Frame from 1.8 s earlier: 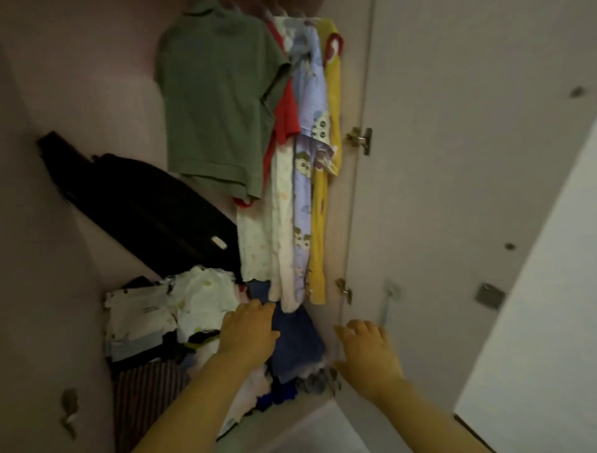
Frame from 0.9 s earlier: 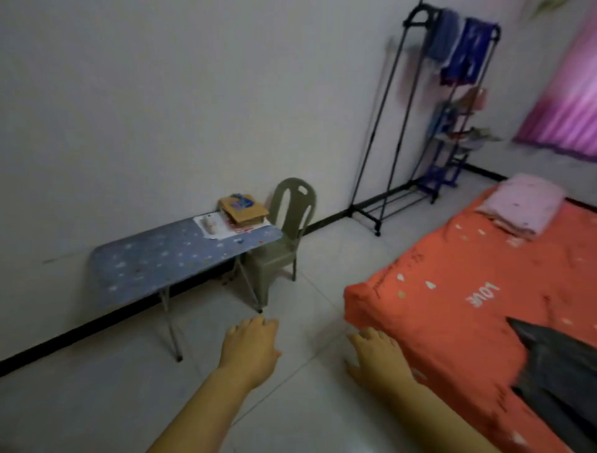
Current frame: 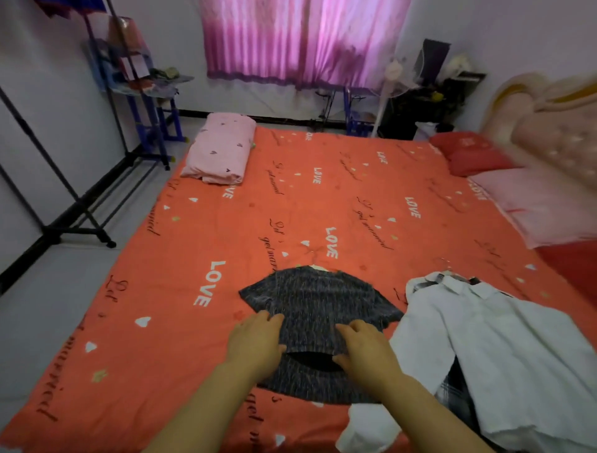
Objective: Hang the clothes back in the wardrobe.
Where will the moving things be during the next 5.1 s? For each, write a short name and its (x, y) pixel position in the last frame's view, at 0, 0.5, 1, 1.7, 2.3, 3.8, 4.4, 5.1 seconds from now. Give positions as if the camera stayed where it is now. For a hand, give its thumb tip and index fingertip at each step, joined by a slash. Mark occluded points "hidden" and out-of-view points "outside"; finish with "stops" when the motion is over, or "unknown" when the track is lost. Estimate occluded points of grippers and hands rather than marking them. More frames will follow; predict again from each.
dark gray speckled top on hanger: (315, 327) (315, 327) (323, 321) (319, 307) (264, 280) hidden hidden hidden
left hand: (287, 339)/(283, 306) (303, 295)/(300, 276) (307, 288)/(300, 276) (302, 278)/(295, 264) (239, 296)/(210, 255) unknown
right hand: (331, 350)/(336, 315) (339, 293)/(341, 276) (324, 272)/(324, 264) (319, 260)/(315, 252) (262, 241)/(247, 227) unknown

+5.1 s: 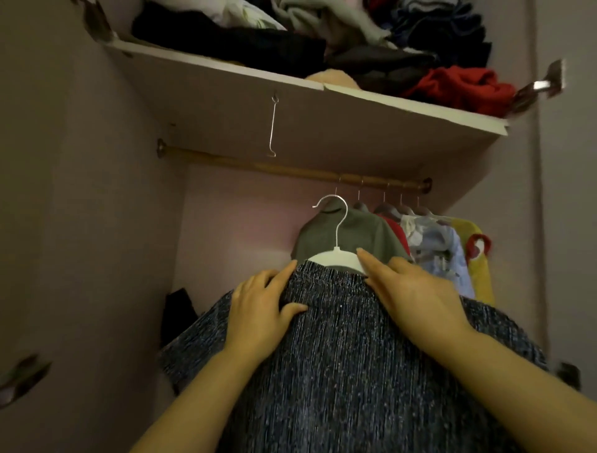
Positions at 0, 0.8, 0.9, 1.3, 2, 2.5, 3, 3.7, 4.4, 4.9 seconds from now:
dark gray speckled top on hanger: (340, 374) (326, 260) (321, 259) (306, 269) (309, 289) (309, 289) (309, 289) (309, 289) hidden hidden
left hand: (306, 300)/(292, 254) (296, 234)/(287, 209) (294, 236)/(284, 211) (285, 259)/(276, 236) (291, 346)/(282, 318) outside unknown
right hand: (363, 276)/(354, 238) (334, 190)/(325, 173) (332, 192)/(323, 177) (315, 213)/(309, 192) (328, 335)/(322, 307) outside unknown

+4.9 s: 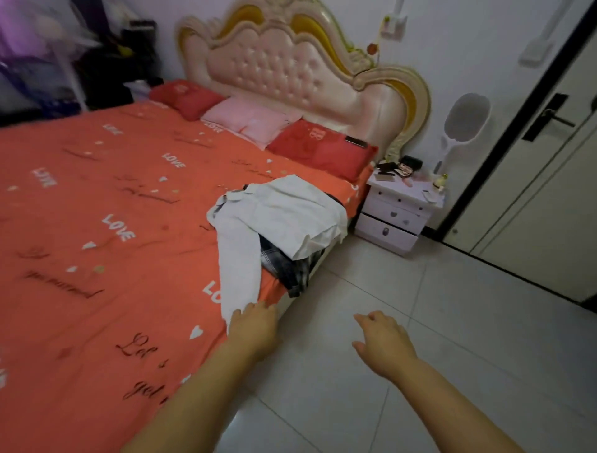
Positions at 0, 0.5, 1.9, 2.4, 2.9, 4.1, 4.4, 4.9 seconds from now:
white collared shirt on hanger: (280, 217) (280, 217) (272, 220) (271, 230) (264, 205) outside hidden hidden
left hand: (281, 333)/(274, 308) (292, 238)/(281, 228) (245, 181)/(235, 180) (241, 194)/(231, 193) (239, 166)/(226, 160) unknown
right hand: (350, 335)/(354, 308) (332, 231)/(331, 220) (249, 180)/(242, 178) (239, 192)/(238, 194) (244, 166)/(240, 163) unknown

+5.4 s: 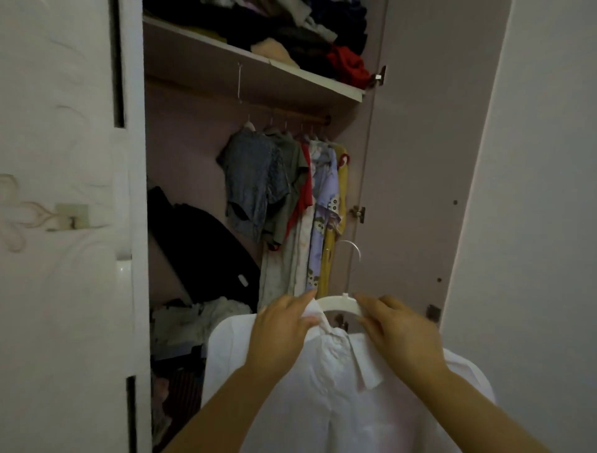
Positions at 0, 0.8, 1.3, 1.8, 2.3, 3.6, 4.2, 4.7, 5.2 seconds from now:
white collared shirt on hanger: (336, 397) (267, 233) (247, 181) (242, 159) (239, 178) (264, 218) hidden hidden hidden
left hand: (315, 309)/(314, 281) (251, 193)/(247, 181) (227, 156)/(224, 144) (219, 144)/(212, 129) (212, 165)/(203, 152) (236, 424)/(208, 414) unknown
right hand: (359, 321)/(353, 300) (271, 189)/(268, 180) (248, 146)/(245, 144) (240, 115)/(239, 109) (235, 146)/(233, 134) (254, 389)/(234, 371) outside unknown

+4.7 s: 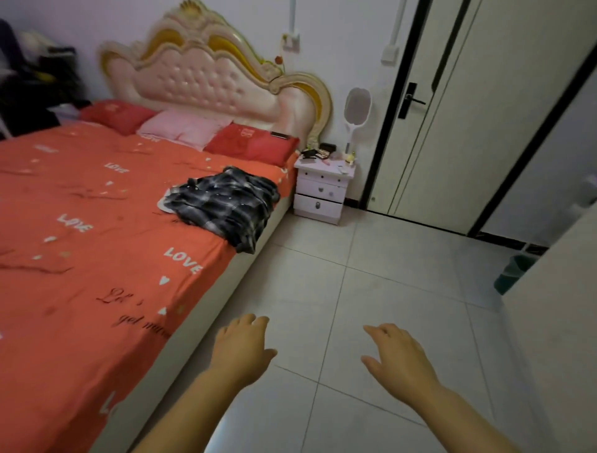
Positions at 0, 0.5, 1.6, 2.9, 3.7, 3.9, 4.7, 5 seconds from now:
black and gray plaid shirt on hanger: (227, 205) (227, 205) (227, 205) (227, 205) (210, 195) (206, 177) (210, 156) (242, 176)
left hand: (279, 342)/(269, 309) (273, 252)/(262, 239) (241, 168)/(229, 164) (196, 167)/(185, 168) (187, 171)/(176, 170) (182, 153)/(171, 150) (201, 131)/(191, 127) (239, 144)/(227, 136)
right hand: (360, 348)/(363, 317) (313, 247)/(313, 232) (258, 161)/(253, 155) (197, 168)/(191, 168) (184, 169)/(181, 171) (187, 152)/(183, 152) (200, 140)/(189, 129) (223, 154)/(217, 138)

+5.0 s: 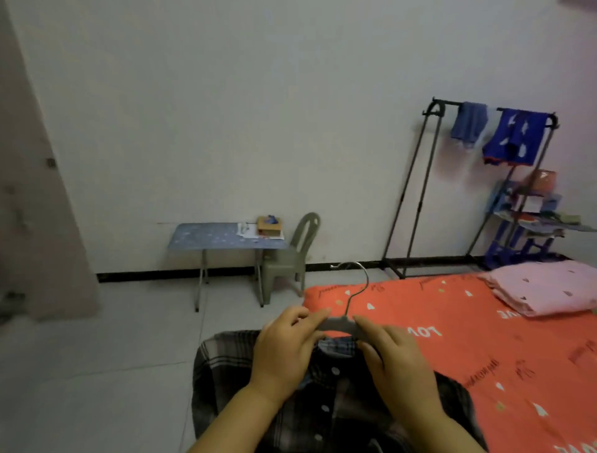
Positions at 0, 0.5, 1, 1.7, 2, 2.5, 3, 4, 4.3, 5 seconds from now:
black and gray plaid shirt on hanger: (331, 406) (176, 305) (99, 257) (9, 205) outside outside outside outside outside outside
left hand: (321, 332)/(328, 308) (149, 235)/(144, 219) (60, 189)/(51, 176) outside outside outside outside outside outside outside
right hand: (360, 363)/(355, 322) (182, 246)/(173, 221) (93, 194)/(82, 177) outside outside outside outside outside outside outside

